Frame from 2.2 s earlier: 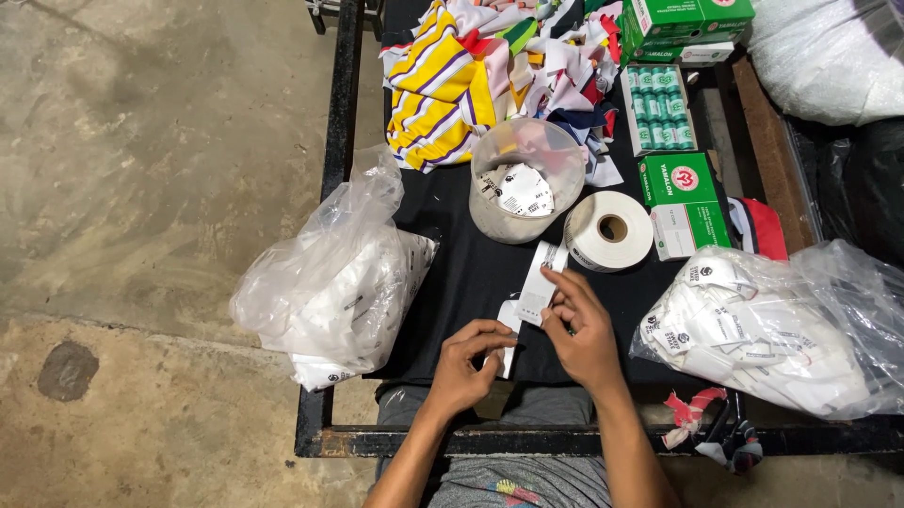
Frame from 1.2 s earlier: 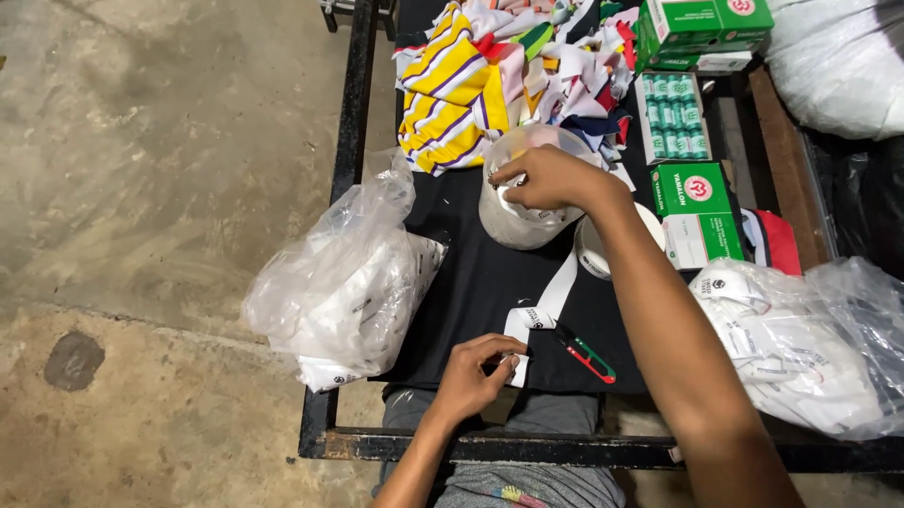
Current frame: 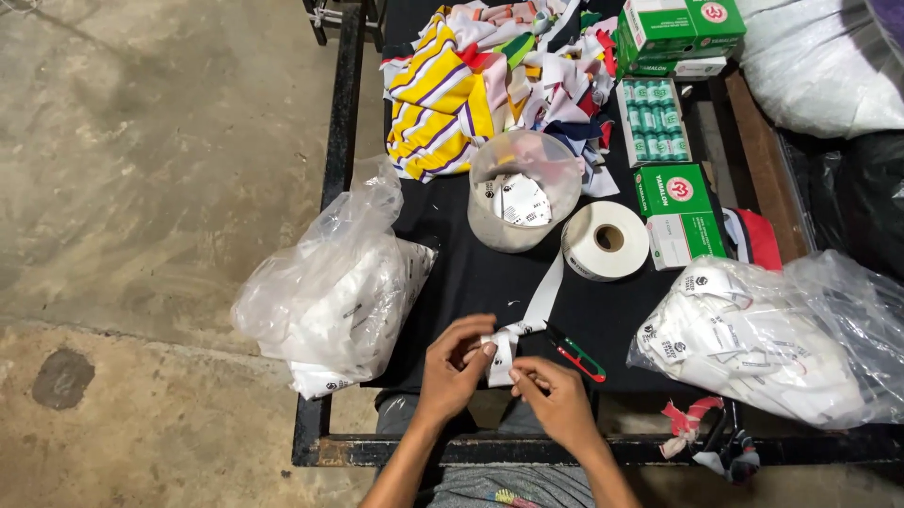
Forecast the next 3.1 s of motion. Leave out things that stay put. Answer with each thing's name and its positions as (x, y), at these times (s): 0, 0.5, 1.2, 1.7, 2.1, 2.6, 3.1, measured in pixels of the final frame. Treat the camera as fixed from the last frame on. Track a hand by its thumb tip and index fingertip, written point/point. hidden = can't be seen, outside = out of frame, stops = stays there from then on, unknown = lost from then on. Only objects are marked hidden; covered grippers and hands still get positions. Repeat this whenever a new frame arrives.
left hand: (492, 344)/(496, 332) (510, 363)/(496, 317) (504, 356)/(498, 328) (508, 358)/(509, 346) stops
right hand: (511, 375)/(507, 372) (523, 349)/(516, 345) (523, 355)/(513, 345) stops

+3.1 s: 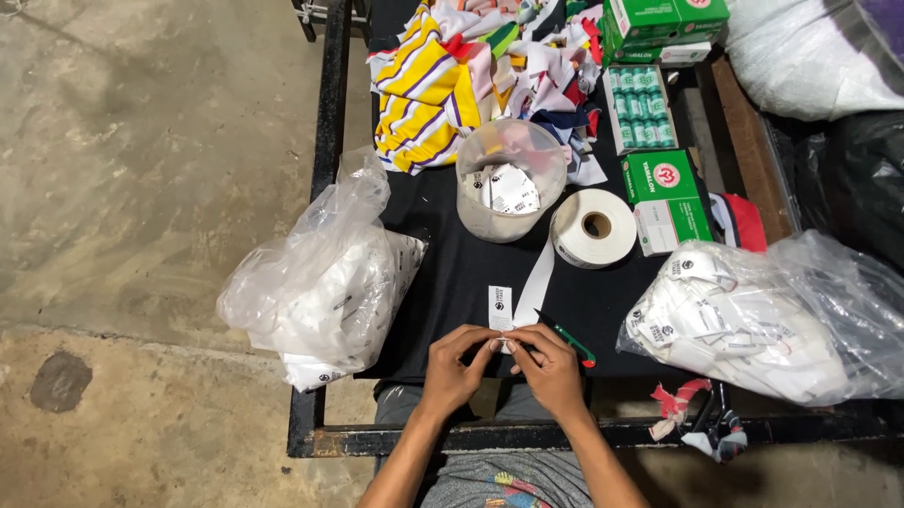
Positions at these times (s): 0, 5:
white label ribbon strip on a roll: (524, 316) (532, 293)

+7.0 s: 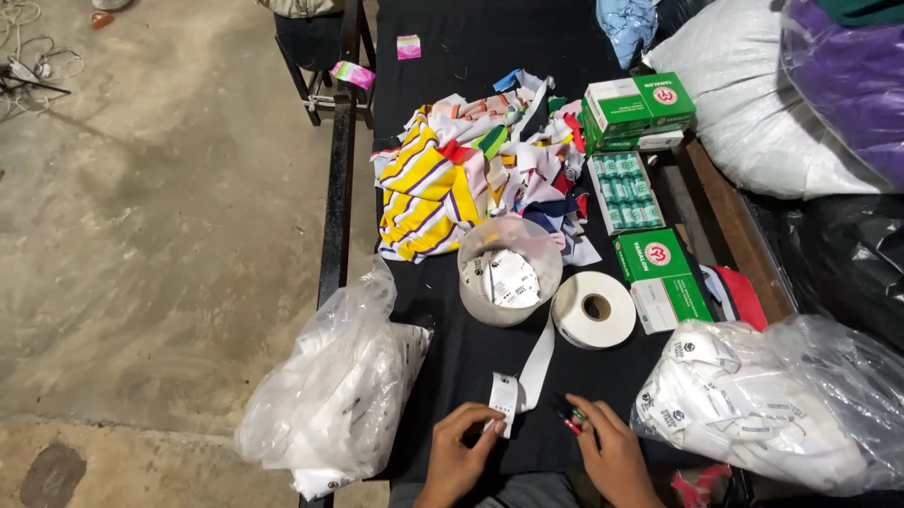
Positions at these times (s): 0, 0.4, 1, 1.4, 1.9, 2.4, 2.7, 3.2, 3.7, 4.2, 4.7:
red and green thread snips: (575, 418) (554, 413) (543, 409) stops
left hand: (501, 421)/(502, 422) (501, 409)/(505, 399) (504, 412)/(505, 399) (507, 414)/(506, 399) (507, 415)/(507, 399) (510, 418)/(509, 406) stops
right hand: (583, 424)/(566, 395) (537, 412)/(524, 395) (526, 420)/(517, 407) stops

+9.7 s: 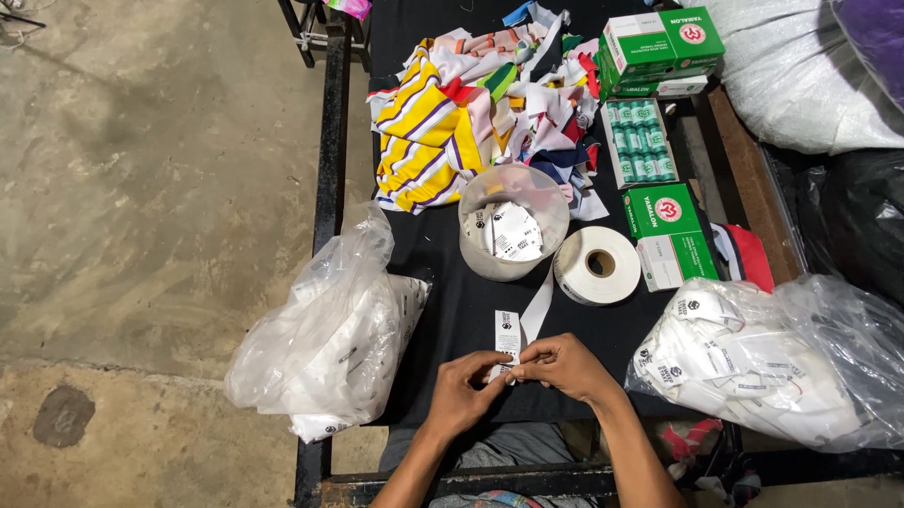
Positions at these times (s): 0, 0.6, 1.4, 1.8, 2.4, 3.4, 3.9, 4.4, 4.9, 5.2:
white printed label piece: hidden hidden (503, 332) (500, 330) (512, 347) (497, 357) (505, 363) (506, 352) (508, 198) (502, 230)
red and green thread snips: (537, 358) (536, 359) (559, 358) (553, 358) hidden (556, 373) stops
left hand: (515, 375)/(512, 359) (514, 375)/(513, 359) (502, 361)/(505, 356) (491, 356)/(496, 337) (480, 359)/(491, 342) (491, 358)/(495, 358) (493, 361)/(493, 358) (478, 357)/(492, 351) (483, 359)/(500, 356) (484, 360)/(501, 355)
right hand: (510, 372)/(514, 376) (509, 373)/(515, 375) (552, 363)/(546, 341) (536, 357)/(532, 344) (519, 352)/(512, 361) (504, 364)/(509, 364) (508, 358)/(513, 356) (516, 350)/(518, 343) (533, 221)/(535, 210) (509, 215)/(500, 214)

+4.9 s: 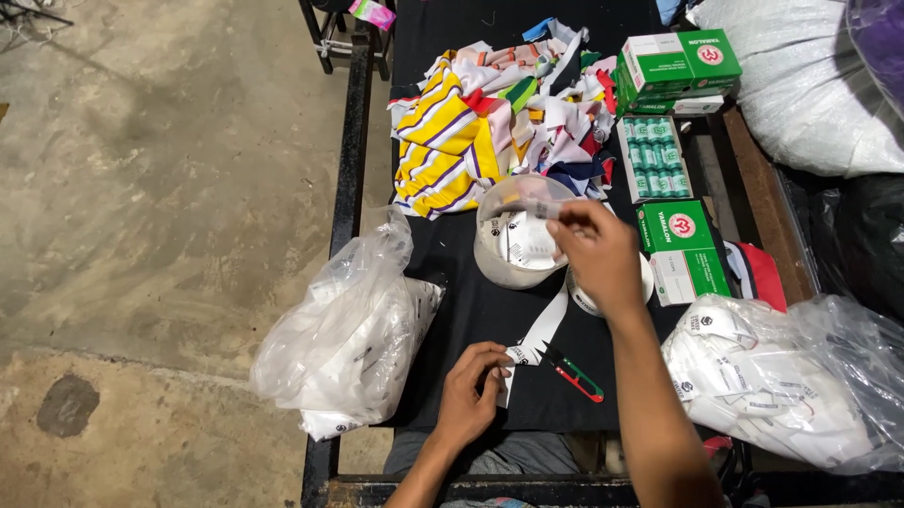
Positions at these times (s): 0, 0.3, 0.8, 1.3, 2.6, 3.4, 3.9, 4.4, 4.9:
white printed label piece: (525, 207) (517, 239) (517, 242) (529, 241) stops
left hand: (494, 366)/(511, 363) (495, 367)/(512, 363) (494, 368)/(512, 362) (494, 368)/(511, 364) (485, 381)/(506, 378) (480, 388)/(495, 391) (510, 379)/(510, 373) (513, 373)/(509, 350) (504, 368)/(501, 351)
right hand: (550, 231)/(551, 220) (524, 225)/(516, 223) (521, 234)/(524, 223) (538, 274)/(533, 272) (525, 388)/(520, 391) (503, 396)/(503, 394) (535, 370)/(519, 369) (531, 367)/(525, 367) (522, 373)/(516, 361)

